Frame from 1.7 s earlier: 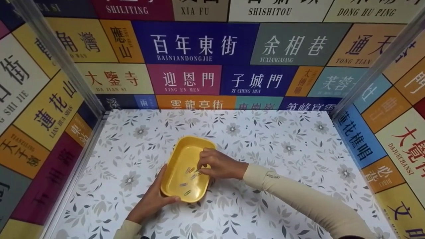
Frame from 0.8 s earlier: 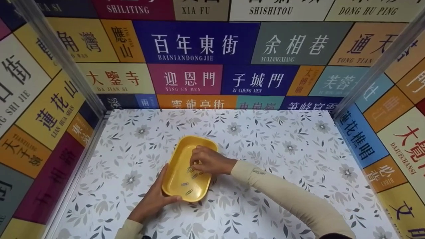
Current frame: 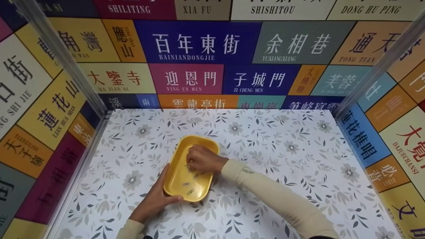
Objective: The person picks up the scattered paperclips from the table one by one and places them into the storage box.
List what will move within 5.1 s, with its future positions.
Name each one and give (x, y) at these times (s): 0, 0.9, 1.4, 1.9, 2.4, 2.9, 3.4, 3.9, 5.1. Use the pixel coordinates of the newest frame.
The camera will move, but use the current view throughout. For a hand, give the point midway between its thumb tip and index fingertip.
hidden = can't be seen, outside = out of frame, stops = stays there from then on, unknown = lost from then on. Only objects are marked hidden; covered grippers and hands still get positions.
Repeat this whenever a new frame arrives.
right hand: (192, 162) (192, 158) (200, 156) (208, 161) (216, 165) (227, 167) (234, 176) (238, 186) (242, 208)

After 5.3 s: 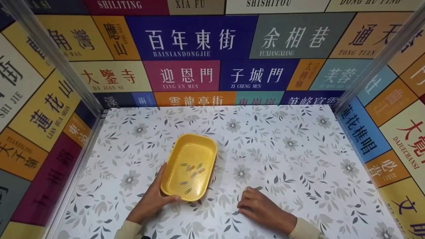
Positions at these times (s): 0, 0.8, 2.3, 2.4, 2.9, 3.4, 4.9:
white paperclip: hidden hidden hidden hidden hidden (233, 192) (219, 177)
right hand: (241, 207) (241, 207) (242, 201) (243, 199) (241, 194) (239, 189) (227, 174)

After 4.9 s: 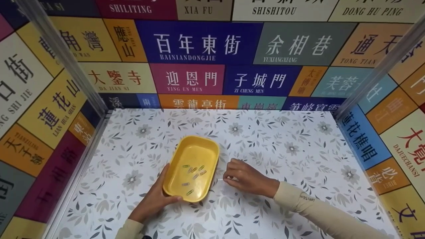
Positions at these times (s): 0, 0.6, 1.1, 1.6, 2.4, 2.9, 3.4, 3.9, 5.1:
white paperclip: (221, 179) (215, 178) (209, 179) (203, 179) (196, 179) (194, 176) (194, 169) hidden hidden
right hand: (229, 177) (223, 175) (214, 177) (210, 176) (203, 178) (201, 174) (202, 166) (201, 163) (209, 165)

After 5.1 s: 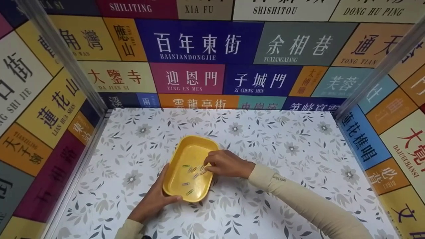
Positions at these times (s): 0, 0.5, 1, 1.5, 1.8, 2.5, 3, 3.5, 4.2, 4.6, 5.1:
right hand: (209, 164) (215, 172) (226, 178) (239, 186) (246, 189) (256, 194) (257, 199) (257, 204) (256, 211) stops

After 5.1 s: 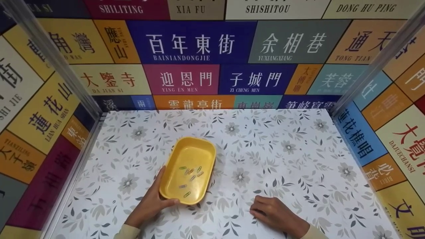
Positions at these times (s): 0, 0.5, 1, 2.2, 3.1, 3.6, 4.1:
white paperclip: hidden hidden hidden (234, 197) (227, 191) (222, 187) (217, 183)
right hand: (254, 209) (254, 208) (254, 206) (241, 194) (234, 188) (230, 185) (226, 181)

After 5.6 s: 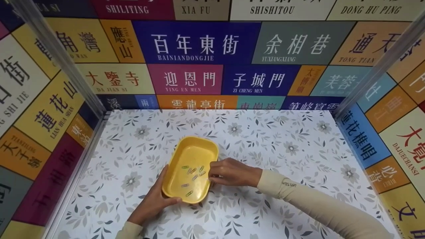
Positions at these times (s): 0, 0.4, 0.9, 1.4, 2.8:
white paperclip: (207, 178) (201, 177) (194, 179) (189, 181) (189, 175)
right hand: (213, 177) (209, 176) (204, 177) (198, 179) (196, 174)

